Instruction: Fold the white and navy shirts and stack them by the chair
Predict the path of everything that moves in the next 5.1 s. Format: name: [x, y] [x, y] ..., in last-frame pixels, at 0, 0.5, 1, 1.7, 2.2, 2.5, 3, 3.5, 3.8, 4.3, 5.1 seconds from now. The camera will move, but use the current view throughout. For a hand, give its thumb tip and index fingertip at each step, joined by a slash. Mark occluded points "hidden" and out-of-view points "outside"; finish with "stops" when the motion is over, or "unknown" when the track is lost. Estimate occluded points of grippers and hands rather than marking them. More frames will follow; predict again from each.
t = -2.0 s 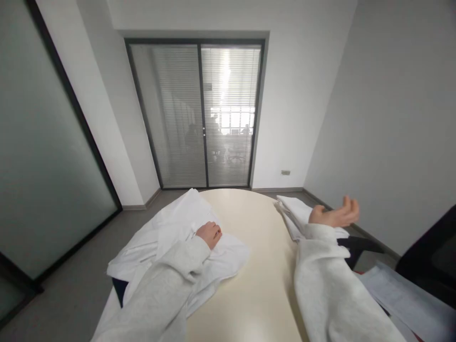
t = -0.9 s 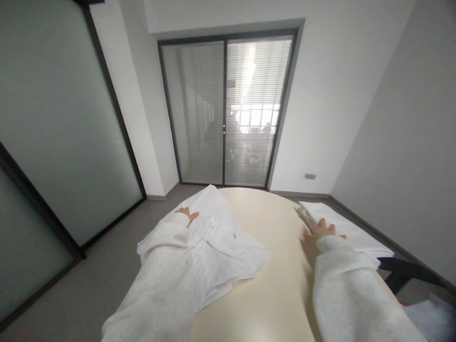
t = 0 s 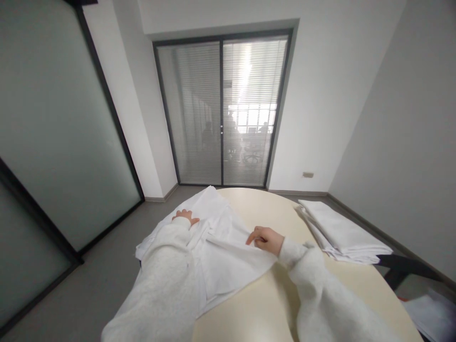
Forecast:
white button-up shirt: [207, 252] [217, 255] [236, 268] [236, 269] [239, 270] [242, 268] [241, 267] [246, 262] [249, 261] [249, 256] [246, 252]
left hand: [198, 219]/[190, 216] [211, 218]/[205, 215] [235, 246]/[230, 231] [242, 259]/[242, 240] [250, 271]/[250, 249] [251, 267]/[251, 248] [216, 215]/[212, 211] [202, 211]/[200, 204] [207, 201]/[212, 196] [211, 211]/[207, 203] [208, 214]/[208, 208]
right hand: [258, 244]/[247, 245] [280, 232]/[273, 239] [278, 223]/[264, 220] [255, 243]/[250, 241] [263, 225]/[265, 219] [273, 226]/[271, 222] [286, 224]/[283, 220] [288, 223]/[286, 220] [295, 219]/[292, 216] [295, 218]/[293, 210] unknown

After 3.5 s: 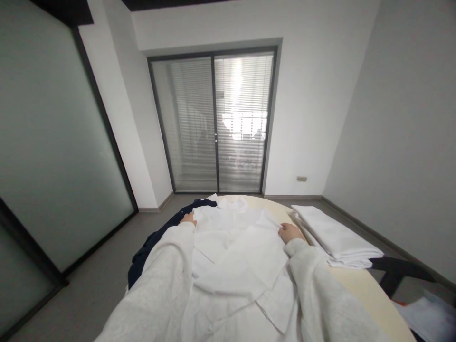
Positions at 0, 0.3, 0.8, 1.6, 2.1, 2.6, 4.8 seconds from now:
white button-up shirt: [239, 274] [242, 273] [241, 268] [239, 266] [239, 266] [240, 271] [243, 285]
left hand: [195, 221]/[193, 213] [199, 210]/[205, 204] [205, 220]/[201, 211] [201, 224]/[201, 217] [195, 219]/[198, 216] [200, 218]/[197, 216] [246, 258]/[248, 255]
right hand: [282, 230]/[280, 226] [288, 225]/[285, 221] [288, 224]/[286, 216] unknown

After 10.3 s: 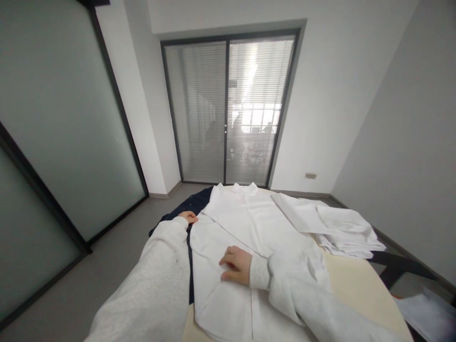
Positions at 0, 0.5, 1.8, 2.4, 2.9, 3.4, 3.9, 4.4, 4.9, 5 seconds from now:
left hand: [198, 220]/[196, 220] [202, 211]/[197, 217] [228, 222]/[228, 213] unknown
right hand: [221, 279]/[220, 264] [212, 340]/[190, 307] [250, 265]/[246, 240] [313, 273]/[317, 281] [321, 263]/[330, 271] [295, 238]/[298, 239] [315, 222]/[323, 215] [320, 221]/[326, 218] [297, 212]/[295, 211] [278, 216]/[275, 216]

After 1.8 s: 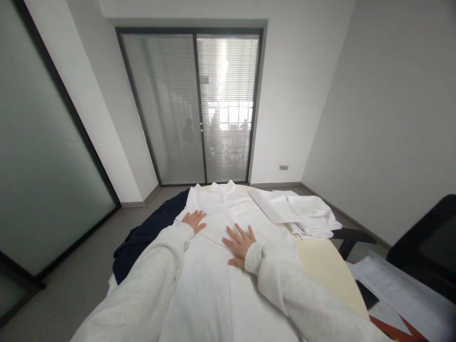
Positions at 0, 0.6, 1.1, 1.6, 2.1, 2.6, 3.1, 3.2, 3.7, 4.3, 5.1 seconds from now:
right hand: [227, 269]/[223, 242] [285, 265]/[289, 271] [293, 251]/[300, 257] [269, 232]/[272, 232] [285, 213]/[291, 206] [290, 211]/[295, 207] [269, 206]/[268, 205] [252, 212]/[250, 213] [229, 233]/[221, 233] [268, 205]/[265, 202] [258, 222]/[260, 214]

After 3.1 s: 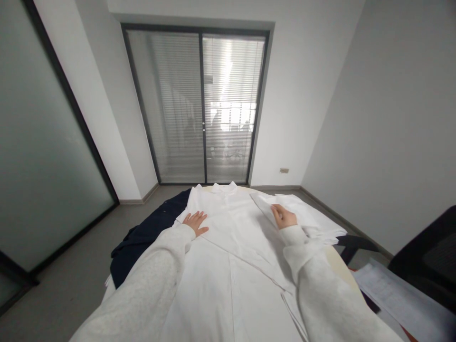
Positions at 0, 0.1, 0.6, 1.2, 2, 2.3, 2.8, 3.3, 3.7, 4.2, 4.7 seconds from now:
white button-up shirt: [232, 259] [231, 259] [231, 258] [231, 260] [230, 260] [228, 260] [228, 260] [230, 262] [231, 266] [230, 259] [231, 269]
left hand: [208, 228]/[206, 216] [208, 228]/[206, 216] [209, 218]/[212, 217] [202, 233]/[204, 233] [199, 242]/[206, 247] [194, 256]/[216, 239] [193, 259]/[202, 262] [209, 232]/[211, 233] [223, 281]/[212, 269] [230, 299]/[222, 293] [231, 252]/[235, 237]
right hand: [274, 210]/[272, 208] [256, 216]/[254, 216] [233, 236]/[224, 236] [272, 209]/[269, 205] [260, 225]/[263, 217] [260, 225]/[263, 217] [260, 225]/[263, 217] [259, 223]/[261, 214] stops

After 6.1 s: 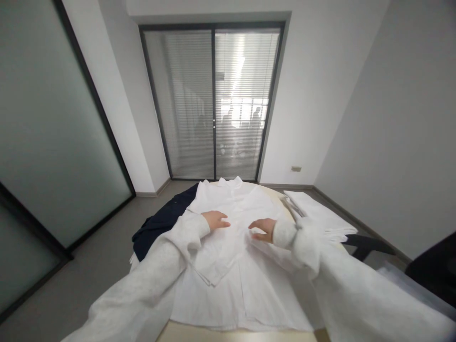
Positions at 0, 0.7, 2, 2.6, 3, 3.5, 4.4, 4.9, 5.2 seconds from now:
white button-up shirt: [239, 252] [235, 250] [244, 252] [249, 249] [248, 247] [250, 244] [249, 241] [248, 238] [249, 236]
left hand: [228, 224]/[226, 217] [193, 211]/[190, 206] [228, 254]/[220, 251] [218, 207]/[214, 211] [216, 205]/[215, 210] [212, 205]/[212, 205] [230, 209]/[230, 200] [227, 199]/[223, 195] [225, 199]/[222, 195]
right hand: [250, 237]/[248, 230] [217, 258]/[212, 236] [231, 220]/[228, 216] [238, 230]/[233, 222] [197, 293]/[194, 269] [211, 285]/[210, 285] [209, 292]/[195, 262] [206, 277]/[195, 267] [204, 278]/[194, 270]

